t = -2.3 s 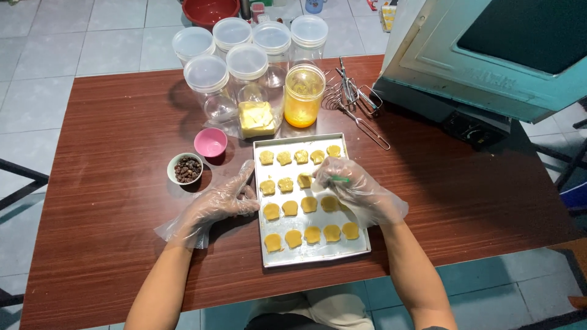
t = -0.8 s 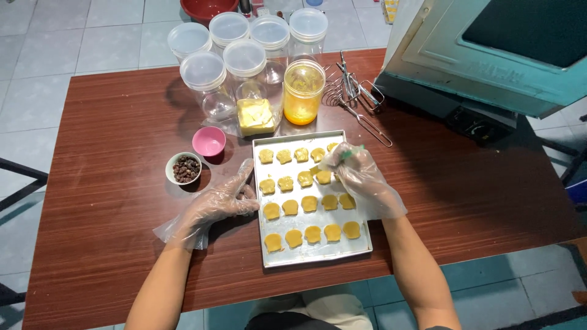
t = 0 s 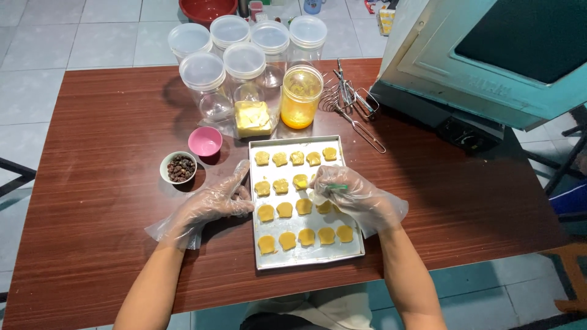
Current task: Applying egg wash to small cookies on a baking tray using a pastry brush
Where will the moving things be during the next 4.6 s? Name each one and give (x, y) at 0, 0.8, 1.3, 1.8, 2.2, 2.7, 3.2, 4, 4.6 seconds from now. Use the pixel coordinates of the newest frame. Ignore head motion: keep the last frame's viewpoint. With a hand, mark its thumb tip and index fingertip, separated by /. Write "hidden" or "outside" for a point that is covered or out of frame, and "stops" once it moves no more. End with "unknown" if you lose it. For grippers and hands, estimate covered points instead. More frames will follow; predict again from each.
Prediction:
green-handled pastry brush: (327, 186) (334, 161) (333, 160) (331, 163) (330, 166) (330, 166) (336, 166) (337, 166) (328, 172)
left hand: (258, 195)/(255, 172) (256, 206)/(250, 162) (254, 207)/(251, 164) (255, 206)/(248, 164) (255, 207)/(249, 165) (257, 197)/(254, 173) (255, 207)/(251, 161) stops
right hand: (320, 185)/(319, 184) (315, 170)/(329, 159) (310, 169)/(325, 159) (305, 172)/(322, 165) (310, 170)/(318, 166) (312, 173)/(321, 167) (318, 178)/(320, 172) (314, 174)/(320, 171) (309, 183)/(313, 179)

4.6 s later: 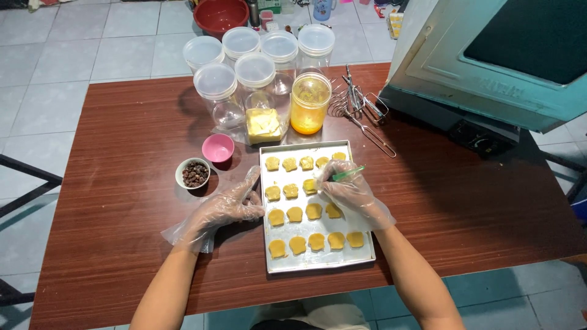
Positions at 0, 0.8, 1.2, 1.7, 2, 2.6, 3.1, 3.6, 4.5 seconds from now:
green-handled pastry brush: (336, 178) (342, 173) (344, 171) (345, 183) (339, 186) (343, 176) (339, 180) (341, 169) (351, 165)
right hand: (318, 189)/(322, 185) (319, 181)/(322, 178) (325, 181)/(327, 176) (326, 197)/(328, 193) (329, 198)/(327, 197) (320, 189)/(322, 186) (325, 186)/(323, 185) (315, 181)/(322, 174) (331, 172)/(334, 169)

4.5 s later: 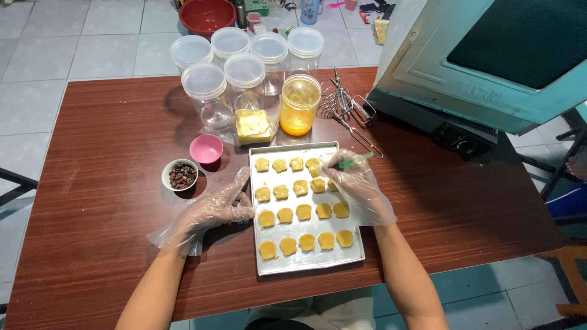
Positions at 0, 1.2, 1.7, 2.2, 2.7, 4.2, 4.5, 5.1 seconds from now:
green-handled pastry brush: (341, 165) (337, 184) (329, 186) (333, 170) (332, 168) (330, 194) (324, 193) (331, 168)
left hand: (251, 212)/(247, 170) (256, 215)/(251, 171) (253, 211)/(247, 168) (254, 213)/(251, 171) (263, 189)/(252, 174) (252, 213)/(248, 171) stops
right hand: (322, 172)/(324, 169) (317, 203)/(323, 208) (311, 195)/(315, 201) (317, 178)/(314, 175) (307, 185)/(310, 177) (323, 208)/(324, 210) (318, 204)/(318, 207) (307, 181)/(313, 175)

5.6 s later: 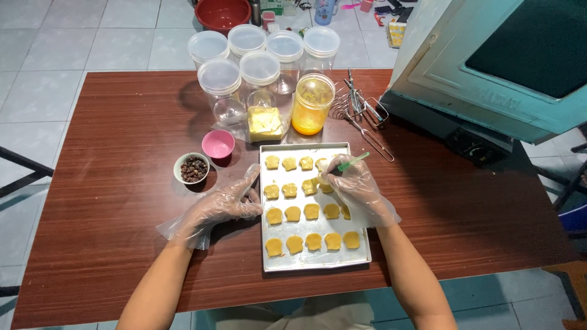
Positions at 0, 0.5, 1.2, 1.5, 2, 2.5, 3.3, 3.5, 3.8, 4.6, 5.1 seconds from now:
green-handled pastry brush: (342, 168) (336, 189) (344, 171) (330, 190) (347, 168) (330, 184) (331, 186) (330, 197) (338, 172) (342, 171) (329, 200)
right hand: (322, 177)/(324, 173) (321, 196)/(321, 199) (319, 188)/(323, 178) (324, 182)/(322, 178) (322, 178)/(325, 173) (314, 196)/(310, 187) (313, 195)/(313, 193) (316, 202)/(317, 197) (312, 182)/(319, 176) (314, 179)/(320, 172) (309, 189)/(310, 190)

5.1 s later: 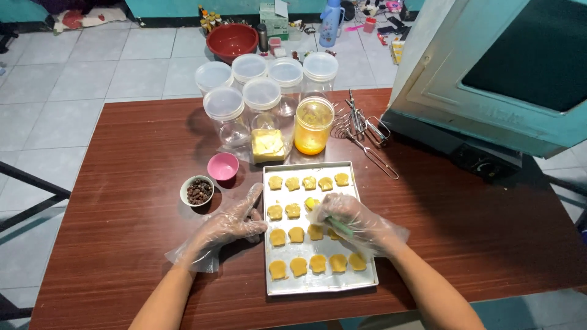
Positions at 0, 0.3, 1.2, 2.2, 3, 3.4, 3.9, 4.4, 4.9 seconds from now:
green-handled pastry brush: (330, 219) (339, 208) (352, 201) (347, 204) (346, 195) (344, 198) (335, 207) (350, 190) (345, 200)
right hand: (309, 209)/(311, 209) (322, 217)/(323, 216) (329, 215)/(330, 210) (327, 212)/(327, 210) (327, 196)/(334, 193) (323, 207)/(323, 205) (312, 214)/(314, 211) (330, 192)/(332, 191) (323, 208)/(324, 204)

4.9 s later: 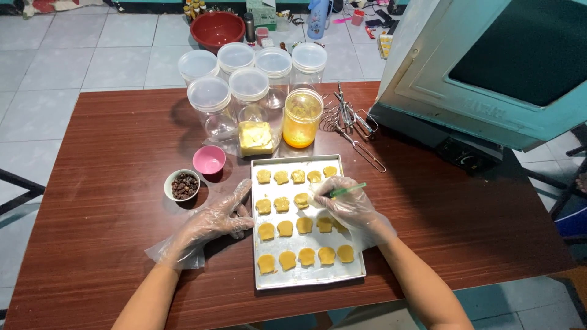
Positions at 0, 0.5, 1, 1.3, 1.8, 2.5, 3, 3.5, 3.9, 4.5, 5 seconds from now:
green-handled pastry brush: (335, 193) (328, 197) (338, 182) (329, 196) (332, 185) (327, 202) (337, 186) (328, 190) (322, 202) (340, 181) (337, 180)
right hand: (313, 201)/(314, 197) (308, 202)/(308, 198) (317, 184)/(323, 184) (311, 198)/(307, 197) (307, 197)/(314, 188) (311, 208)/(311, 205) (316, 189)/(319, 187) (305, 196)/(310, 195) (301, 211)/(302, 208) (317, 182)/(321, 182) (313, 191)/(316, 192)

